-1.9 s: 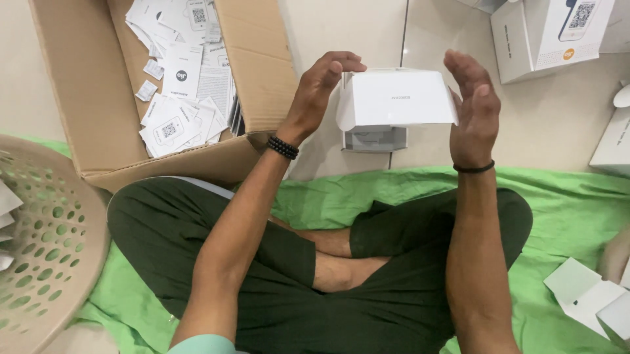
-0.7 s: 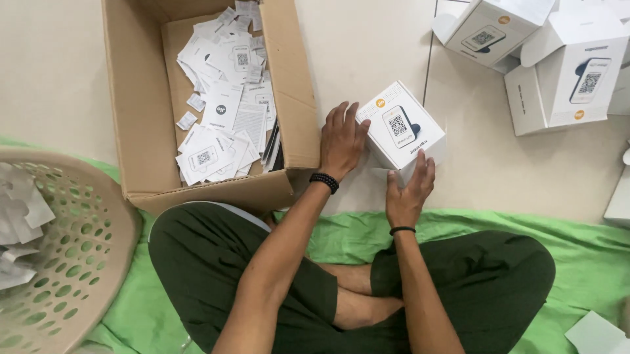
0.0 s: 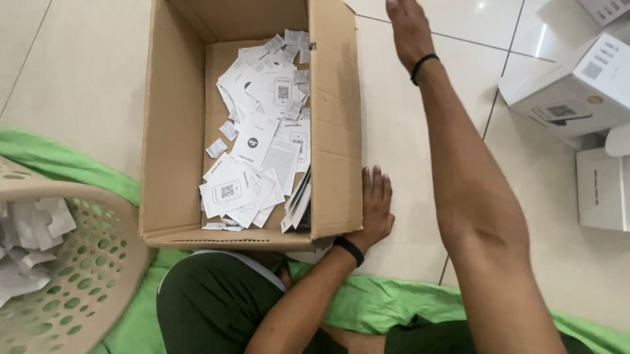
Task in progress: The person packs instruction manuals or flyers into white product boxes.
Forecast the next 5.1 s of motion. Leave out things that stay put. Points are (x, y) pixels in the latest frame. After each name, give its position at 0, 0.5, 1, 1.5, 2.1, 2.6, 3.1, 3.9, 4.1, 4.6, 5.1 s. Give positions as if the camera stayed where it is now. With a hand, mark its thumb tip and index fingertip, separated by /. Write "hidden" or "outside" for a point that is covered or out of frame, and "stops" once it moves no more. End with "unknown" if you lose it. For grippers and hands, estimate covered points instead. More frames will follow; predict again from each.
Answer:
white product box with QR picture: (573, 93) (573, 93) (573, 93) (589, 88) (495, 199) (478, 204) (534, 243) (485, 202) stops
bunch of white Jio manuals and flyers: (254, 139) (254, 139) (254, 139) (254, 139) (254, 139) (254, 139) (254, 139) (254, 139) (254, 139) (254, 139) (261, 116)
left hand: (390, 209)/(386, 173) (393, 202)/(390, 172) (491, 191)/(493, 152) (564, 119)/outside (516, 196)/(490, 132) (435, 164)/(428, 157) (443, 201)/(438, 160) (468, 202)/(457, 152) (434, 139)/(424, 97) (288, 140)/(261, 113) (273, 105)/(261, 92)
right hand: outside (475, 154)/(471, 141) outside outside (596, 213)/(604, 201) (558, 225)/(554, 199) (564, 248)/(572, 208) (499, 186)/(512, 145) (412, 149)/(428, 106) (284, 144)/(283, 124) (285, 136)/(295, 98)

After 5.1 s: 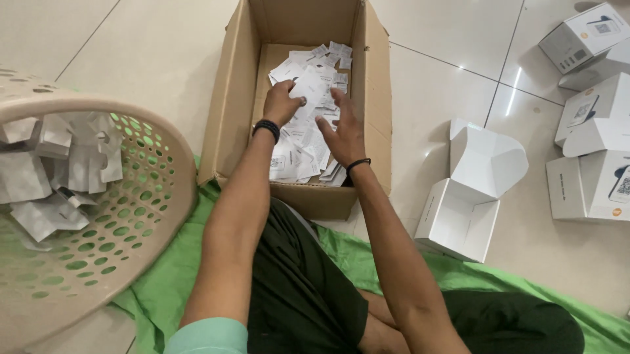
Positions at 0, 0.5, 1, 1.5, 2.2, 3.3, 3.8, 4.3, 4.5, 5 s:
white product box with QR picture: (467, 202) (467, 202) (467, 202) (467, 202) (467, 202) (467, 202) (467, 202) (454, 182) (448, 177) (464, 196)
bunch of white Jio manuals and flyers: (307, 95) (325, 108) (321, 113) (318, 114) (329, 109) (393, 126) (479, 191) (447, 200) (434, 202) (454, 226)
left hand: (297, 101)/(288, 87) (301, 115)/(297, 119) (284, 164)/(285, 147) (303, 93)/(297, 89) (271, 134)/(268, 127) (361, 108)/(366, 103) (469, 191)/(459, 186) (424, 189)/(421, 171) (419, 187)/(416, 169) (354, 140)/(345, 122)
right hand: (318, 119)/(334, 89) (328, 117)/(335, 106) (326, 119)/(329, 103) (326, 116)/(337, 101) (337, 110)/(335, 101) (396, 128)/(408, 112) (467, 195)/(478, 181) (447, 206)/(473, 182) (450, 201)/(473, 179) (370, 160)/(382, 134)

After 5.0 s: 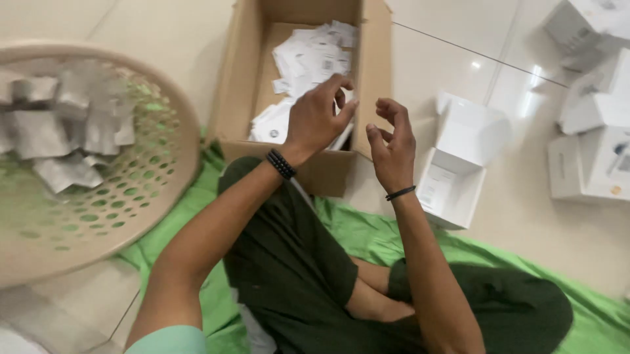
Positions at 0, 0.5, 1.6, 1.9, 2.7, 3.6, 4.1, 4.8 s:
white cardboard insert with slot: hidden hidden (104, 119) (270, 105) (492, 186) (476, 179) stops
left hand: (356, 106)/(348, 91) (112, 154)/(111, 156) (86, 140)/(80, 130) (255, 129)/(255, 114) (467, 187)/(473, 166) (538, 227)/(547, 213) outside outside
right hand: (369, 126)/(381, 102) (151, 182)/(142, 156) (193, 149)/(190, 132) (310, 125)/(317, 107) (532, 188)/(539, 167) (587, 237)/(608, 226) outside outside

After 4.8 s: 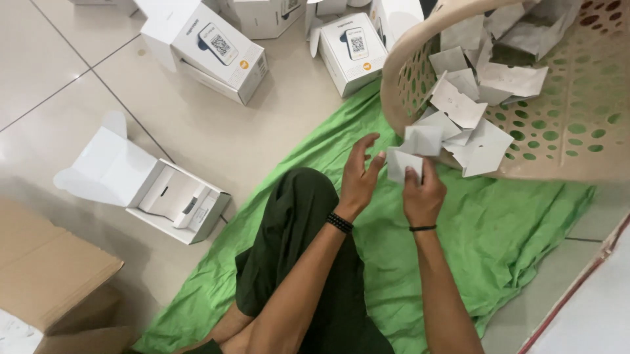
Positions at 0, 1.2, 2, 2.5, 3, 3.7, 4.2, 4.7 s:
white product box with QR picture: (159, 192) (159, 192) (159, 192) (159, 192) (161, 192) (154, 200) (139, 192) (149, 200)
folded white cardboard tray insert: (413, 155) (64, 245) (51, 255) (66, 261) (58, 261) (5, 278) (5, 278) hidden
left hand: (383, 155)/(377, 137) (148, 235)/(103, 208) (148, 242)/(105, 208) (156, 243)/(125, 210) (158, 239)/(136, 213) (105, 205)/(89, 196) (43, 230)/(69, 191) (53, 224)/(96, 194)
right hand: (409, 169)/(417, 156) (133, 178)/(135, 162) (165, 193)/(139, 171) (178, 202)/(155, 187) (197, 221)/(178, 176) (141, 162)/(155, 144) (163, 135)/(149, 135) (165, 138)/(150, 148)

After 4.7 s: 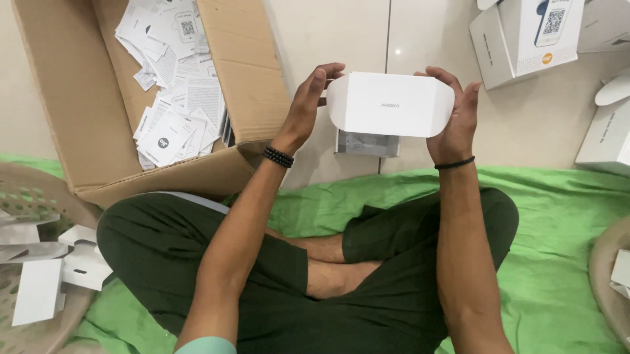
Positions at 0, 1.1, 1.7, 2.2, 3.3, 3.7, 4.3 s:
white product box with QR picture: (379, 113) (391, 108) (348, 23) hidden hidden hidden hidden
white product box with QR picture: (529, 39) (529, 39) (529, 39) (529, 39) (554, 32) (587, 0) (573, 25)
left hand: (317, 70)/(343, 68) (356, 115)/(334, 84) (334, 169)/(323, 114) (338, 173)/(327, 116) (509, 52)/(495, 25) (516, 56)/(495, 34) (532, 11)/(509, 14)
right hand: (483, 82)/(429, 71) (406, 119)/(464, 97) (385, 41)/(395, 44) (305, 8)/(304, 11) (550, 91)/(573, 92) (521, 68)/(551, 62) (540, 79)/(565, 81)

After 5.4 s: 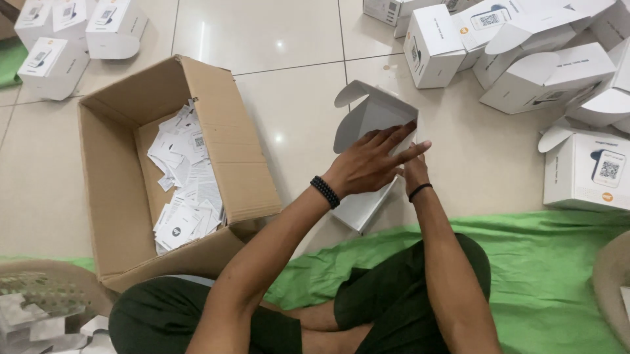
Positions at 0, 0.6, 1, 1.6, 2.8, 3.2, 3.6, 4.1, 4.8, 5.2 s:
white product box with QR picture: (374, 157) (358, 169) (347, 166) stops
bunch of white Jio manuals and flyers: (177, 227) (177, 227) (177, 227) hidden (193, 152) (202, 160) (194, 161) (196, 152) (190, 152) (232, 161)
left hand: (398, 169)/(428, 142) (372, 166)/(365, 147) (344, 168)/(341, 143) (194, 180)/(188, 165) (201, 205)/(201, 190) (170, 169)/(170, 171) (143, 157)/(147, 157) (140, 149)/(150, 151) (147, 161)/(145, 164) (172, 163)/(178, 164)
right hand: (404, 141)/(399, 140) (418, 140)/(416, 138) (394, 145)/(401, 137) (166, 170)/(163, 169) (177, 159)/(172, 131) (170, 156)/(171, 148) (175, 162)/(178, 152) (174, 156)/(182, 147) (168, 155)/(182, 152) (220, 167)/(223, 152)

